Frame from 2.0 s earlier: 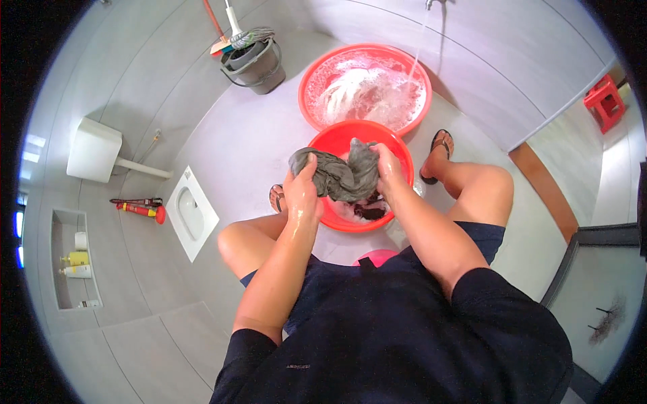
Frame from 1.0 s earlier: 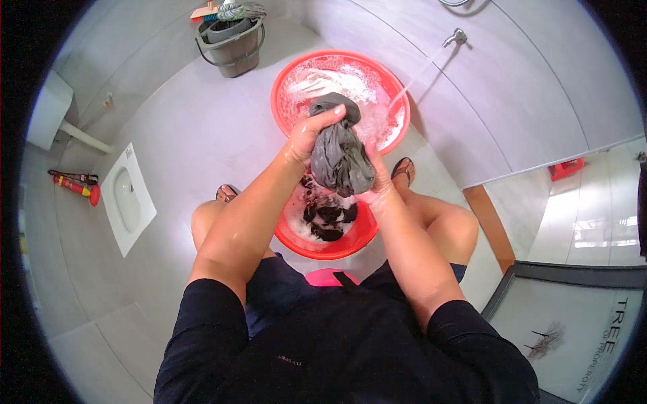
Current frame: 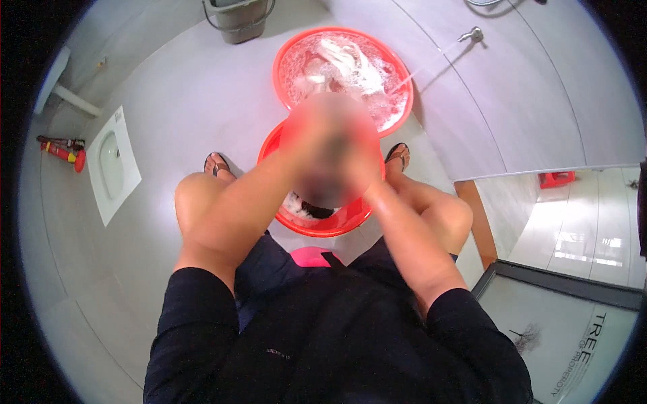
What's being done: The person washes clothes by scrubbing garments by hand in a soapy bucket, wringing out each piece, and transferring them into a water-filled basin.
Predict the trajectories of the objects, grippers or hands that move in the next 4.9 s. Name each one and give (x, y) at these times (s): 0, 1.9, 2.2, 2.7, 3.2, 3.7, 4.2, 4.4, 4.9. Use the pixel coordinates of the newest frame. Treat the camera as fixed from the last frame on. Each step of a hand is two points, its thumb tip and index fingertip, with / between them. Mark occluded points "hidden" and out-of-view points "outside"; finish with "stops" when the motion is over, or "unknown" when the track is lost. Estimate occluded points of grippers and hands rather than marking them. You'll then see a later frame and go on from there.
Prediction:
gray garment: (334, 154) (338, 88) stops
black underwear: hidden (360, 144) (370, 138) (342, 140) (332, 144) (350, 153) (343, 142) (321, 157) (331, 172)
left hand: (347, 127)/(351, 108) (349, 105)/(351, 105) (348, 106)/(351, 100) (340, 98)/(351, 93) (362, 110)/(358, 107) (353, 143)/(351, 102) (343, 98)/(340, 107) (310, 99)/(307, 106) (310, 161)/(301, 159)
right hand: (323, 148)/(329, 139) (382, 140)/(381, 128) (390, 133)/(393, 128) (378, 126)/(380, 125) (365, 112)/(367, 113) (377, 137)/(376, 133) (358, 172)/(358, 159) (367, 174)/(364, 167) (333, 153)/(336, 153)

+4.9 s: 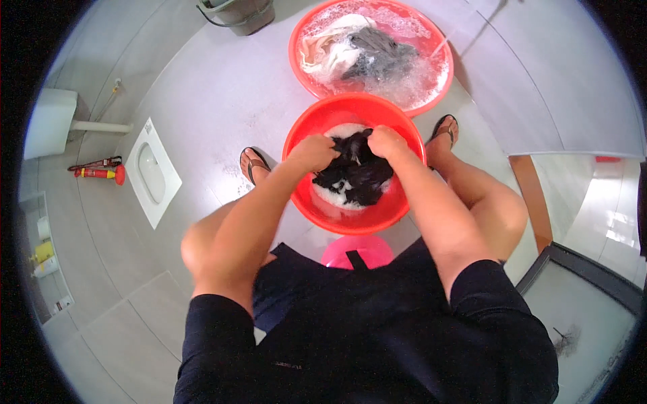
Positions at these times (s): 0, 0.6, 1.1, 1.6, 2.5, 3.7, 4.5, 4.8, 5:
black underwear: (353, 162) (346, 211) (340, 144) (350, 113) (343, 122) (345, 129) (322, 90) (366, 88) (352, 99)
left hand: (326, 156)/(318, 153) (333, 178)/(326, 177) (316, 105)/(321, 109) (283, 50)/(300, 54) (339, 57)/(347, 63) (325, 69)/(334, 67) (282, 28)/(295, 41) (325, 74)/(322, 63) (310, 80)/(306, 74)
right hand: (353, 140)/(358, 139) (344, 167)/(348, 160) (350, 121)/(344, 122) (369, 41)/(354, 43) (337, 39)/(344, 49) (315, 64)/(323, 75) (351, 96)/(353, 86) (380, 48)/(376, 43) (380, 81)/(379, 71)

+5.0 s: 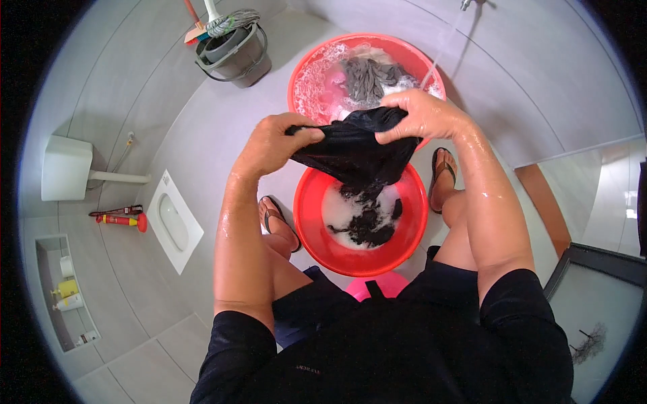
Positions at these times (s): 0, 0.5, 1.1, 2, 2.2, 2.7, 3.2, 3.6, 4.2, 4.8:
black underwear: (359, 149) (367, 164) (337, 130) (356, 149) (337, 139) (309, 132) (358, 148) (350, 156) (298, 138) (354, 143)
left hand: (318, 136)/(314, 128) (351, 105)/(362, 110) (303, 88)/(312, 95) (340, 95)/(362, 110) (316, 88)/(323, 94) (289, 97)/(313, 104) (323, 100)/(351, 106) (342, 99)/(363, 111) (285, 100)/(309, 105) (343, 139)/(340, 141)
right hand: (383, 129)/(381, 117) (347, 88)/(355, 97) (366, 123)/(376, 111) (336, 86)/(345, 91) (333, 105)/(337, 101) (297, 148)/(301, 147) (336, 96)/(342, 101) (334, 92)/(328, 84) (290, 149)/(289, 134) (345, 96)/(353, 91)

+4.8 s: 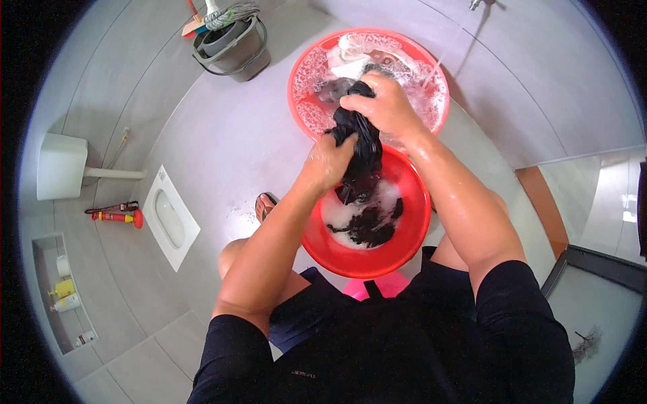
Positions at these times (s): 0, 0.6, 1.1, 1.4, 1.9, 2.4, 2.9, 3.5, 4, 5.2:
black underwear: (358, 141) (359, 161) (349, 142) (355, 165) (345, 159) (340, 137) (321, 153) (326, 139) (358, 163) (331, 143)
left hand: (347, 137)/(343, 138) (358, 156)/(348, 148) (291, 108)/(309, 104) (334, 131)/(348, 126) (350, 127)/(348, 132) (292, 108)/(311, 103) (325, 119)/(336, 121) (260, 91)/(270, 94) (340, 111)/(353, 115) (331, 117)/(339, 117)
right hand: (350, 93)/(358, 87) (334, 136)/(345, 131) (361, 108)/(347, 90) (328, 111)/(337, 108) (336, 110)/(359, 115) (363, 116)/(342, 83) (295, 146)/(313, 136) (390, 138)/(384, 126) (335, 104)/(348, 110) (301, 137)/(318, 132)

